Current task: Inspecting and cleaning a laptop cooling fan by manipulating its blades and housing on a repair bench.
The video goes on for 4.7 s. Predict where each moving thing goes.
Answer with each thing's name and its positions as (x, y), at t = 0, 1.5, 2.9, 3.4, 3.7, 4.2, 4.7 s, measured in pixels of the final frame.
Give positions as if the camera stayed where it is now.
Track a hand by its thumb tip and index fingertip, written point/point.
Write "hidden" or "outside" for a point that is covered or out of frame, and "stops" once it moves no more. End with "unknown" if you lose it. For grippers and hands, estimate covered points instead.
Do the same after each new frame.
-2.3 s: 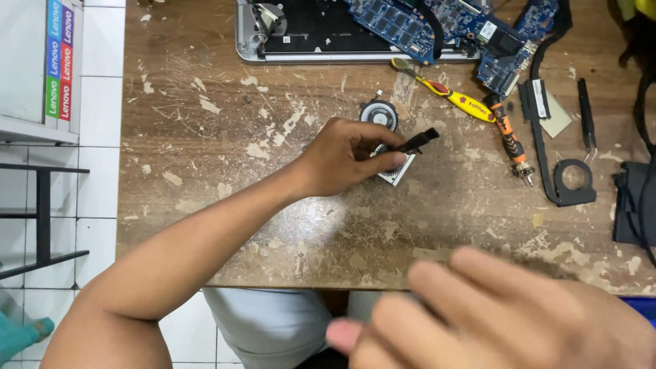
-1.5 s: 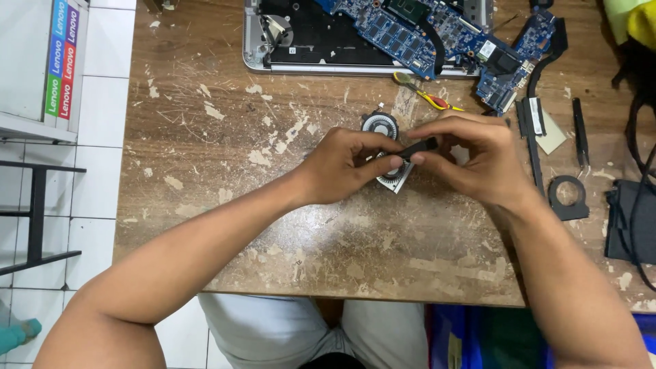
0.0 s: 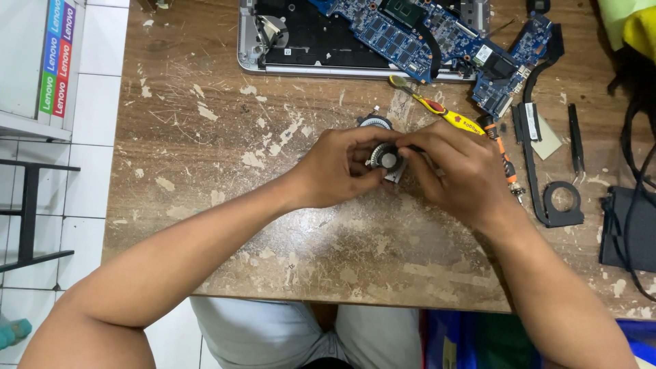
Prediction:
right hand: (403, 146)/(400, 143) (399, 155)/(396, 151) (396, 154)/(390, 151) (402, 148)/(399, 145) (406, 152)/(401, 150) (394, 157)/(387, 154) (401, 150)/(396, 146)

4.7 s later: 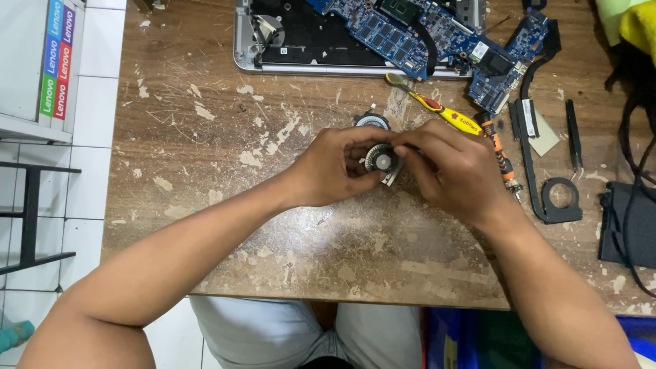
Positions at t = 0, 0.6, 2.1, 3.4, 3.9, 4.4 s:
left hand: (380, 176)/(398, 140) (380, 177)/(399, 142) (381, 178)/(403, 143) (380, 175)/(402, 143) (378, 176)/(400, 144) (381, 190)/(402, 145)
right hand: (398, 146)/(393, 142) (387, 155)/(383, 152) (387, 161)/(381, 161) (394, 154)/(388, 151) (392, 157)/(388, 154) (386, 171)/(382, 171)

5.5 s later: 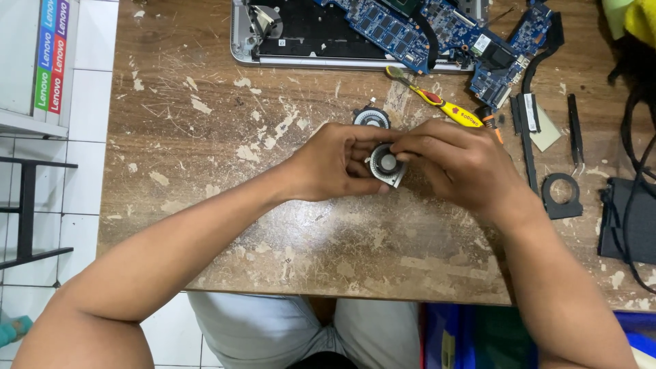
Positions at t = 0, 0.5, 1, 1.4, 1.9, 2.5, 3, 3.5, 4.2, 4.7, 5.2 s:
left hand: (388, 196)/(406, 138) (388, 192)/(406, 133) (388, 190)/(406, 130) (389, 191)/(407, 134) (390, 186)/(407, 129) stops
right hand: (411, 149)/(400, 148) (394, 165)/(388, 158) (406, 158)/(407, 154) (391, 161)/(389, 160) (414, 142)/(413, 142) (395, 147)/(393, 148) (404, 141)/(402, 140) (391, 150)/(391, 150) (396, 150)/(393, 149) (410, 139)/(408, 135) (410, 139)/(405, 136)

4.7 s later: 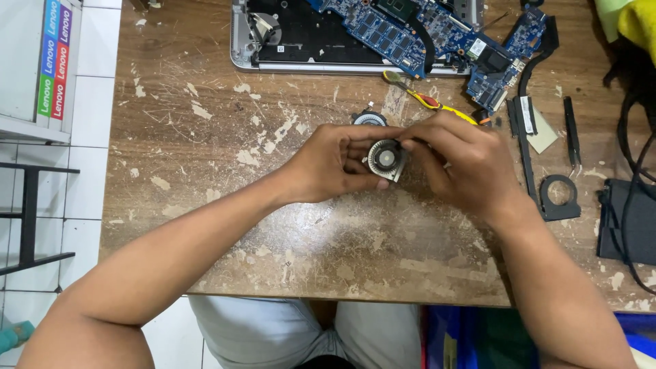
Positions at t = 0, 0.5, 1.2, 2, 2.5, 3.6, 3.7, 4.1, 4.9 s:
left hand: (386, 186)/(403, 134) (386, 187)/(405, 134) (384, 186)/(400, 131) (389, 188)/(400, 134) (389, 187)/(397, 128) (388, 196)/(395, 141) (388, 194)/(395, 138) (388, 193)/(397, 135) (385, 202)/(396, 148)
right hand: (407, 142)/(405, 138) (407, 142)/(402, 139) (398, 141)/(392, 141) (402, 147)/(401, 144) (393, 159)/(389, 160) (398, 145)/(397, 145) (404, 143)/(403, 144) (403, 144)/(400, 143) (383, 160)/(380, 161)

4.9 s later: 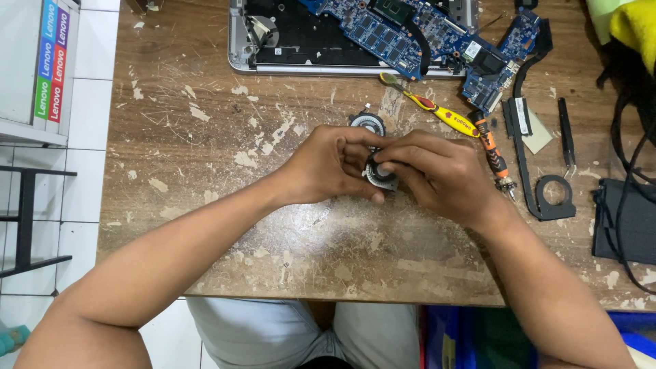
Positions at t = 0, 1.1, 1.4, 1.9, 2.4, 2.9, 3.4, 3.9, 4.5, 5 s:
left hand: (382, 202)/(393, 148) (383, 196)/(394, 139) (385, 197)/(396, 140) (386, 197)/(398, 140) (384, 198)/(396, 143) (385, 192)/(394, 133) (386, 189)/(393, 132) (385, 194)/(394, 140) (387, 197)/(397, 142) (384, 177)/(397, 134)
right hand: (380, 160)/(377, 161) (392, 145)/(387, 145) (385, 153)/(380, 152) (378, 171)/(374, 170) (387, 153)/(385, 151) (405, 147)/(402, 148) (400, 145)/(397, 144) (390, 146)/(387, 144) (375, 170)/(372, 168) (387, 168)/(389, 163)

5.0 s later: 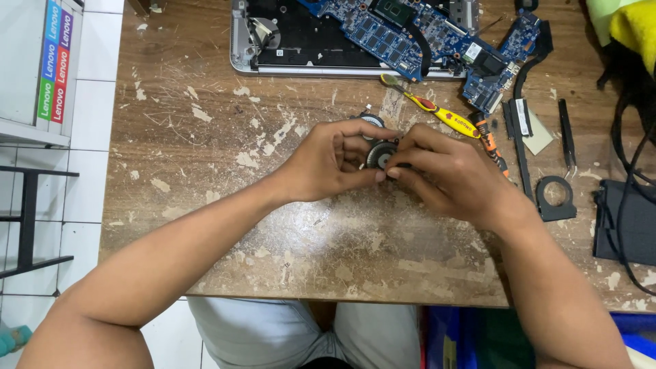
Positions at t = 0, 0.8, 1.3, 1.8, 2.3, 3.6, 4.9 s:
small laptop cooling fan: (383, 160) (390, 165) (386, 171) (383, 166) (385, 169) (385, 179) (386, 167)
small black brush: (405, 165) (428, 159) (422, 168) (411, 165) (416, 177) (410, 188) (423, 156)
left hand: (384, 177)/(398, 135) (373, 180)/(399, 135) (371, 187)/(394, 140) (370, 185)/(386, 135) (373, 190)/(399, 133) (373, 198)/(406, 147) (373, 187)/(399, 132)
right hand: (388, 168)/(390, 164) (400, 166)/(399, 165) (392, 171)/(392, 172) (387, 171)/(389, 168) (392, 180)/(394, 175) (403, 201)/(387, 189) (407, 151)/(408, 152)

